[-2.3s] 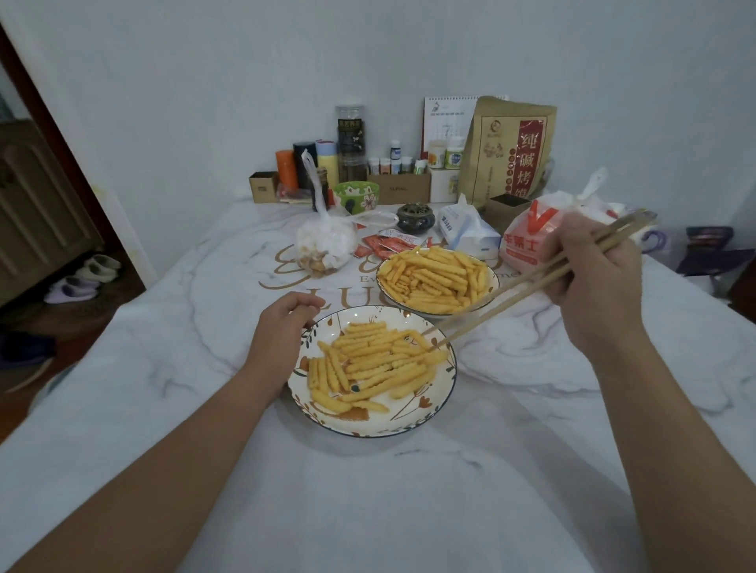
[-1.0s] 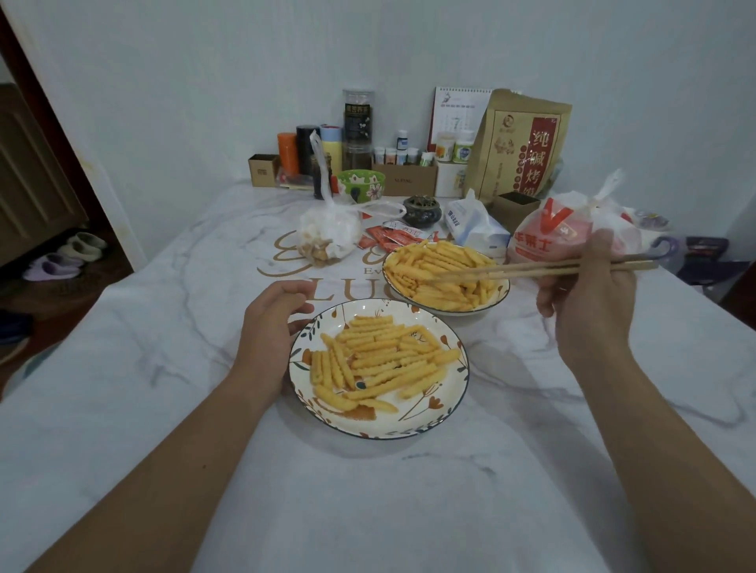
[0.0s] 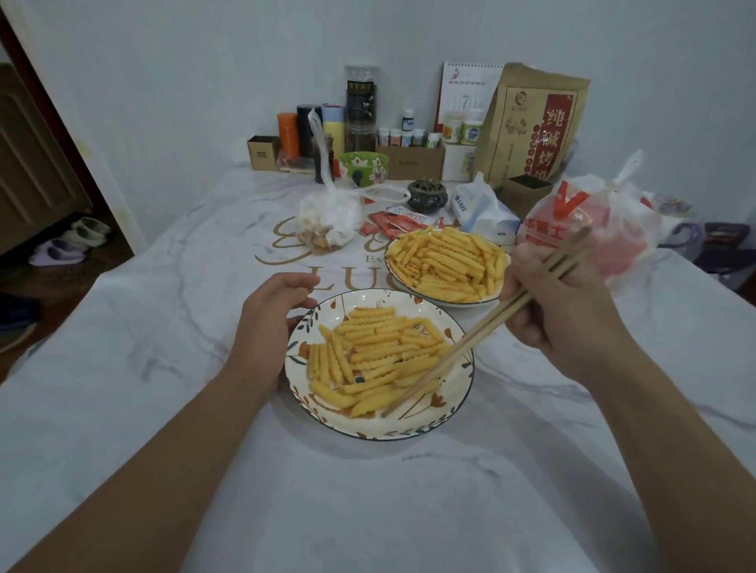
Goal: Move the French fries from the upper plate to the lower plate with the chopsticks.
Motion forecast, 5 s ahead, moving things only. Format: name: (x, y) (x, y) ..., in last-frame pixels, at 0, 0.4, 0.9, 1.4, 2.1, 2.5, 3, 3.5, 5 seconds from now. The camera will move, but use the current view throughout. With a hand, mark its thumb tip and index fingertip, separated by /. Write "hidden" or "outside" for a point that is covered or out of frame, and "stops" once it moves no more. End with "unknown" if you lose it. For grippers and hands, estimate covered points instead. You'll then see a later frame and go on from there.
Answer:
pair of wooden chopsticks: (490, 321) (551, 233) (525, 196) (522, 191) (477, 193) (513, 201) (515, 203) (472, 198) (494, 213)
short French fry: hidden hidden hidden (444, 261) (367, 305) stops
slim French fry: hidden hidden hidden hidden hidden hidden (447, 272) (378, 287) (358, 336)
right hand: (520, 244)/(509, 295) (585, 189)/(548, 223) (538, 137)/(514, 182) (544, 122)/(513, 179) (488, 127)/(464, 180) (522, 141)/(504, 188) (528, 142)/(507, 194) (505, 108)/(471, 180) (488, 160)/(492, 205)

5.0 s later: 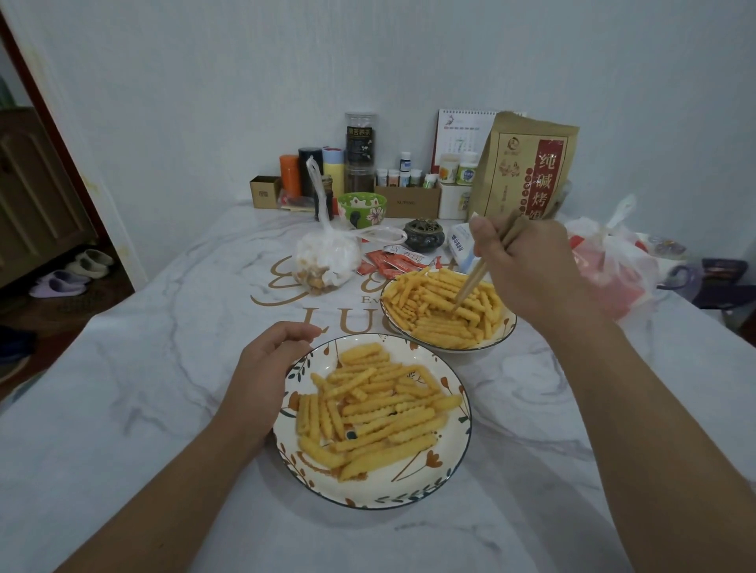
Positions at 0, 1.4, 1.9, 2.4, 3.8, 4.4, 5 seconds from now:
pair of wooden chopsticks: (488, 262) (460, 261) (495, 248) (515, 240) (511, 239) (495, 246) (512, 264)
crinkle-cut French fry: (451, 307) (386, 368) stops
short French fry: hidden hidden (397, 336) (380, 379) stops
right hand: (479, 211)/(486, 253) (481, 210)/(462, 257) (508, 191)/(492, 235) (521, 175)/(506, 226) (515, 176)/(498, 226) (493, 193)/(487, 233) (508, 197)/(503, 249)

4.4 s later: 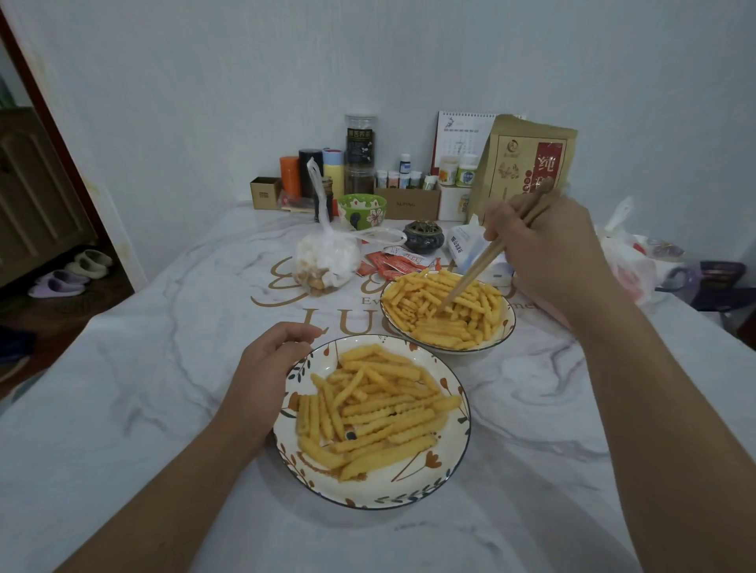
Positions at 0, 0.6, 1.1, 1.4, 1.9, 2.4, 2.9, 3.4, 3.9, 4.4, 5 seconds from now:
pair of wooden chopsticks: (495, 248) (512, 266) (472, 268) (506, 245) (507, 246) (451, 285) (499, 264) (495, 267) (500, 267) (467, 272) (506, 263)
golden French fry: hidden (461, 344) (397, 371) (397, 372) (397, 372) hidden hidden hidden hidden hidden hidden
golden French fry: hidden hidden hidden (428, 323) (426, 319) (384, 396) (383, 408) stops
crinkle-cut French fry: hidden hidden hidden hidden hidden hidden (439, 340) (438, 340) (437, 339) (402, 375) (404, 381)
right hand: (493, 196)/(486, 235) (507, 200)/(502, 251) (483, 186)/(472, 247) (531, 177)/(506, 221) (532, 202)/(506, 230) (449, 223)/(449, 268) (502, 211)/(491, 252) (498, 215)/(491, 254) (517, 202)/(501, 252) (474, 196)/(466, 253) (506, 208)/(498, 249)

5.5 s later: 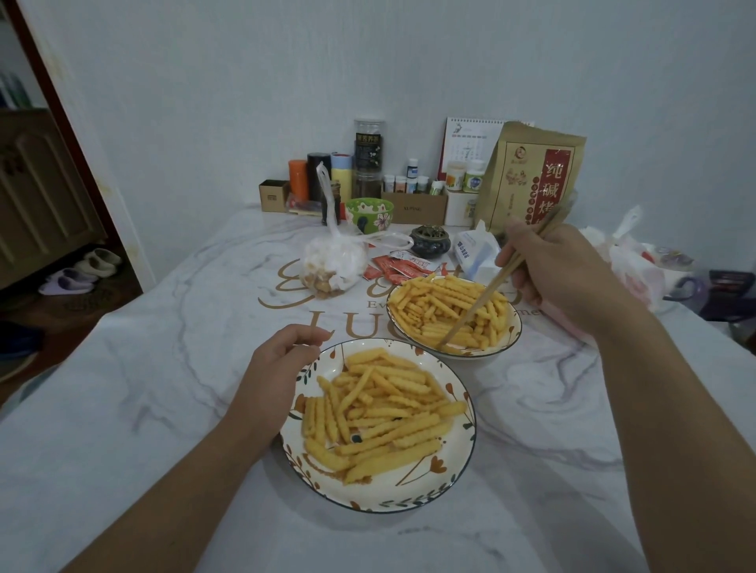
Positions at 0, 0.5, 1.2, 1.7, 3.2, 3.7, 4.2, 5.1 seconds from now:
pair of wooden chopsticks: (504, 273) (467, 271) (511, 267) (521, 271) (480, 253) (400, 303) (508, 254) (518, 263)
golden French fry: (442, 345) (393, 355) stops
thick French fry: hidden hidden hidden (448, 340) (371, 337) (322, 395) (320, 387) (320, 387)
left hand: (307, 350)/(328, 342) (306, 349)/(328, 341) (307, 350)/(328, 341) (307, 349)/(328, 341) (303, 343)/(325, 340) (299, 328)/(323, 334) (306, 332)/(333, 338) (306, 332)/(331, 339)
right hand: (511, 215)/(500, 265) (483, 197)/(467, 256) (512, 215)/(502, 256) (524, 214)/(514, 254) (515, 168)/(486, 232) (419, 221)/(406, 277) (519, 194)/(500, 243) (526, 209)/(510, 251)

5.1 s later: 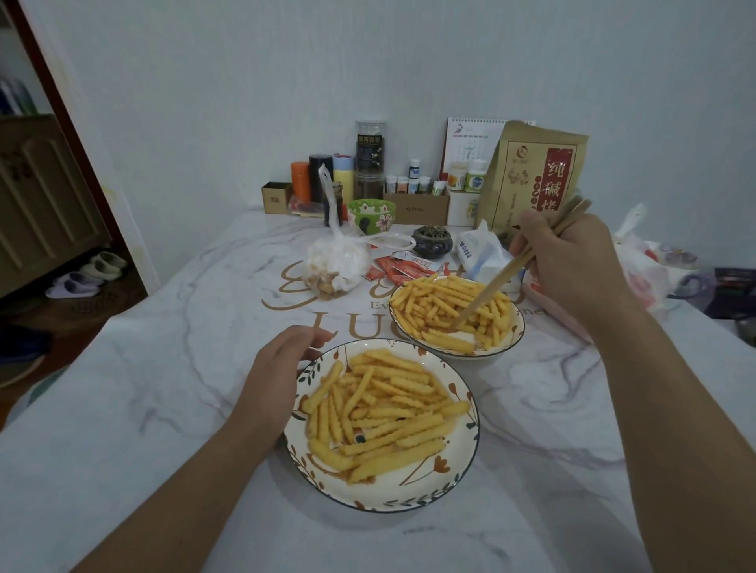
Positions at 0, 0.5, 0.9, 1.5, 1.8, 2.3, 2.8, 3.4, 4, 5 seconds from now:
pair of wooden chopsticks: (520, 262) (517, 273) (512, 278) (508, 273) (511, 274) (511, 252) (510, 260) (421, 293) (506, 269) (478, 326)
long French fry: (446, 341) (448, 341) (449, 343) (446, 339) (447, 341) (430, 347) (436, 346) (335, 391) stops
golden French fry: hidden hidden hidden hidden hidden (453, 332) (453, 332) (453, 332) (451, 332) (354, 429)
right hand: (527, 209)/(511, 251) (523, 217)/(513, 258) (516, 219)/(508, 261) (507, 222)/(499, 263) (521, 213)/(508, 261) (527, 180)/(508, 238) (540, 208)/(514, 244) (454, 203)/(434, 264) (512, 220)/(500, 261) (510, 238)/(492, 298)

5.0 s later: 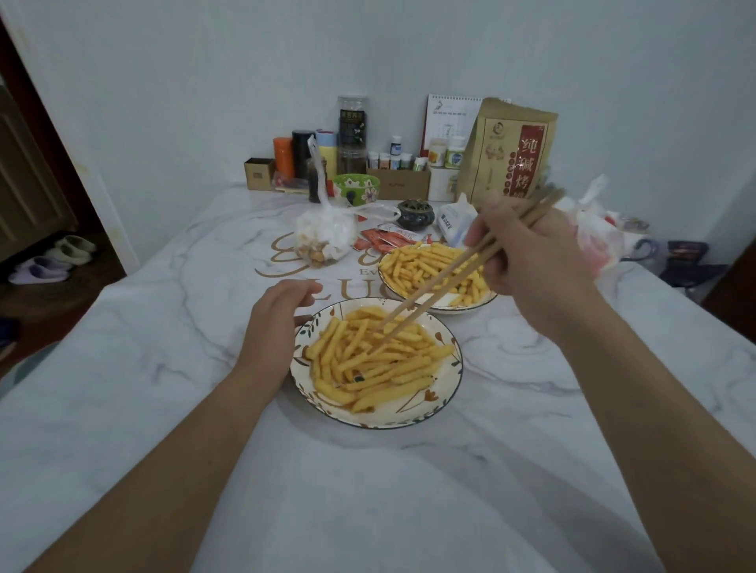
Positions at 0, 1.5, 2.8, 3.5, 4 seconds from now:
pair of wooden chopsticks: (463, 267) (481, 307) (519, 269) (490, 295) (527, 271)
golden French fry: hidden hidden (429, 259) (371, 338) (380, 339)
right hand: (489, 191)/(475, 241) (529, 242)/(503, 285) (565, 238)/(530, 267) (536, 246)/(506, 279) (562, 237)/(530, 258)

